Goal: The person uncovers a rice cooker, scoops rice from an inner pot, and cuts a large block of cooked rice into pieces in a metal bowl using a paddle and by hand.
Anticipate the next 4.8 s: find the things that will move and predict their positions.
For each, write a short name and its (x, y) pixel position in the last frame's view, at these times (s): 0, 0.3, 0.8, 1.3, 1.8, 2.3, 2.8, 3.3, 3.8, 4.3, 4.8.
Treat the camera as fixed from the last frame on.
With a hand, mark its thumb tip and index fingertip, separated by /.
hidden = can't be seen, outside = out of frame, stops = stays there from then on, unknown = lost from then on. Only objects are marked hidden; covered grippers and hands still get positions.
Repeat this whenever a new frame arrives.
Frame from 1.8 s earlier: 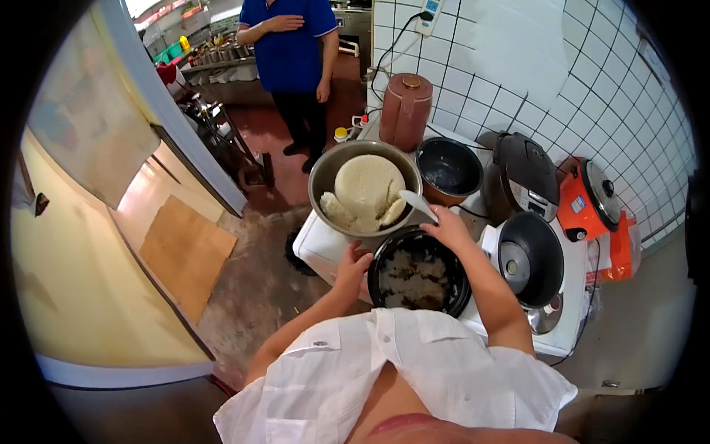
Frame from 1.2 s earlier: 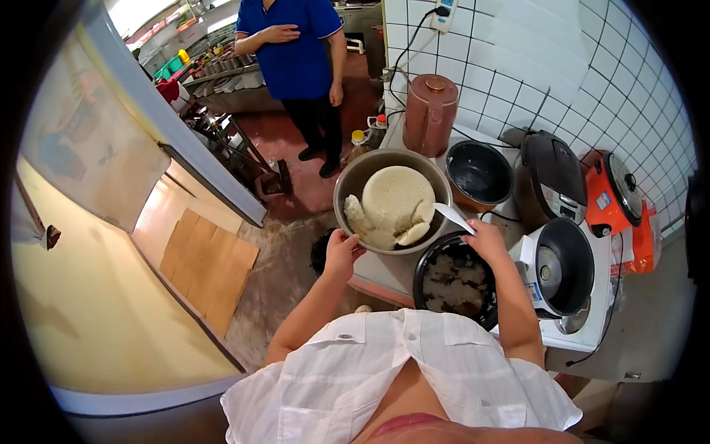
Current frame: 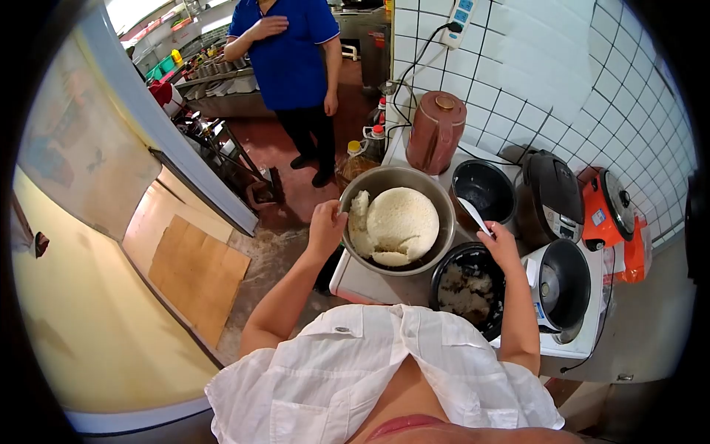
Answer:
white plastic rice paddle: (474, 215) (437, 202) (387, 211) (419, 216) (440, 220) (432, 223) (428, 228) (436, 236) (434, 211) (430, 218) (434, 223)
left hand: (342, 213)/(338, 202) (370, 222)/(372, 198) (378, 241)/(373, 221) (311, 209)/(340, 215) (303, 241)/(304, 220) (318, 226)/(310, 225) (346, 205)/(344, 194) (344, 206)/(341, 194) (348, 194)/(348, 184) stops
right hand: (479, 233)/(483, 225) (453, 225)/(452, 212) (412, 236)/(409, 219) (437, 239)/(438, 224) (461, 230)/(456, 218) (452, 220)/(450, 217) (446, 221)/(443, 221) (449, 242)/(448, 239) (452, 207)/(447, 206) (441, 214)/(435, 214) (447, 235)/(445, 234)

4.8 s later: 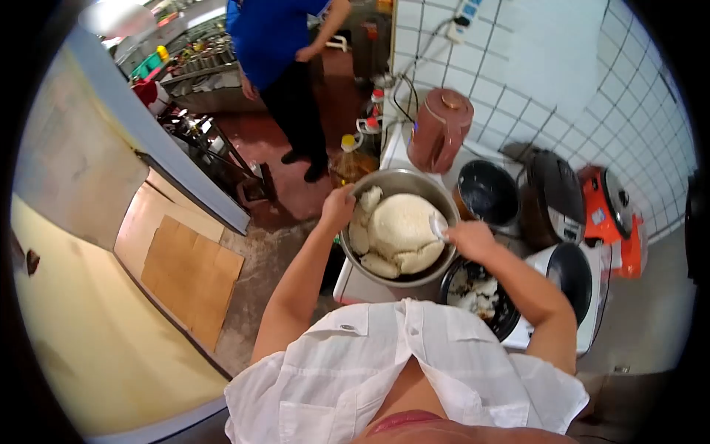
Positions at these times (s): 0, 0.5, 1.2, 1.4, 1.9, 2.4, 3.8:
white plastic rice paddle: (439, 226) (443, 216) (431, 208) stops
right hand: (453, 238)/(450, 237) (466, 216)/(457, 209) (440, 197)/(435, 196) (432, 197)/(434, 198) (435, 203)/(431, 197) (434, 212)/(433, 204) (437, 215)/(436, 206)

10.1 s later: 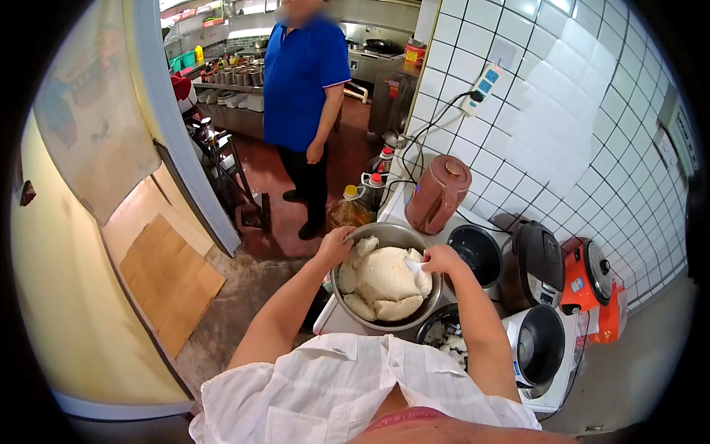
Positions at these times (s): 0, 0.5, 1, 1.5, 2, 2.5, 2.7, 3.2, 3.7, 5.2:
white plastic rice paddle: (415, 265) (414, 266) (415, 265) (415, 265) (415, 266) (414, 266) (414, 265) (418, 264) (412, 255) (393, 262)
right hand: (425, 269)/(427, 266) (426, 269)/(426, 265) (425, 267)/(427, 263) (425, 269)/(427, 264) (425, 269)/(427, 264) (424, 270)/(427, 265) (423, 269)/(424, 263) (434, 262)/(435, 257) (428, 245)/(425, 242) (403, 249)/(398, 245)

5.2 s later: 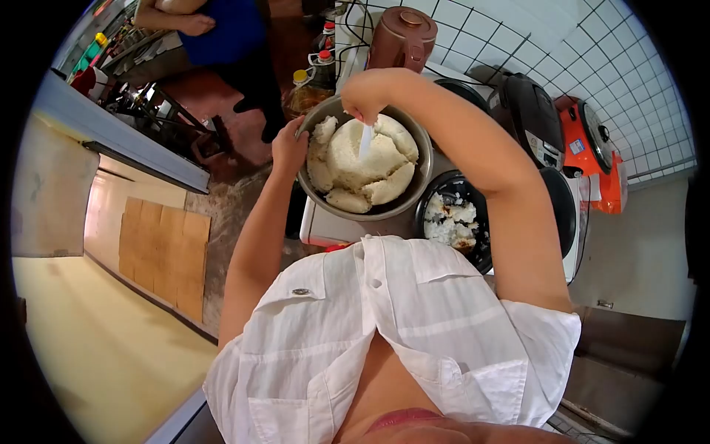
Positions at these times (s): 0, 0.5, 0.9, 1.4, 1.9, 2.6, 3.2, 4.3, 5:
white plastic rice paddle: (366, 139) (355, 150) (355, 153) (355, 157) (351, 158) (353, 172) (357, 130) (355, 122) (358, 109)
block of cooked rice: (365, 155) (365, 159) (366, 137) (368, 166) (364, 167) (361, 166) (366, 156) stops
right hand: (374, 120)/(367, 117) (359, 131)/(354, 133) (333, 159)/(331, 159) (368, 141)/(365, 143) (344, 144)/(342, 146) (364, 156)/(360, 155) (372, 120)/(377, 114) (366, 109)/(370, 105) (369, 98)/(374, 94)

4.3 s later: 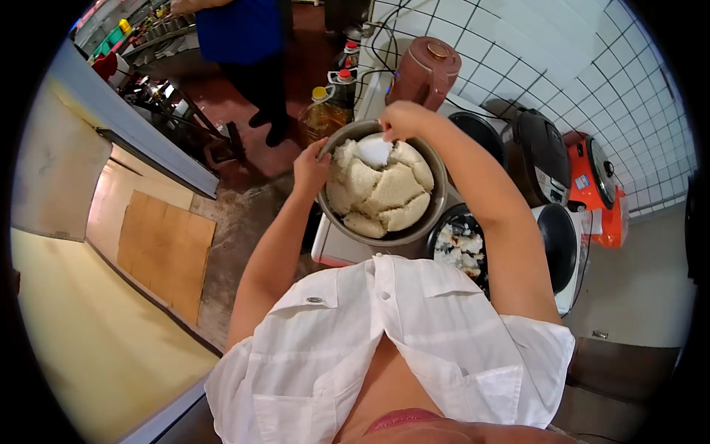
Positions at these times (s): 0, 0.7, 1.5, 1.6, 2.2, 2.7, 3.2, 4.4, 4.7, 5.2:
white plastic rice paddle: (376, 149) (381, 136) (383, 144) (386, 140) (367, 174) (393, 184) (423, 197) (421, 197) (420, 193) (423, 187)
right hand: (389, 137)/(393, 133) (392, 127)/(397, 123) (394, 135)/(391, 131) (400, 134)/(397, 128) (378, 162)/(378, 155) (368, 183)/(368, 182) (440, 191)/(451, 184) (439, 199)/(445, 191) (446, 204)/(438, 186) (442, 192)/(449, 184)

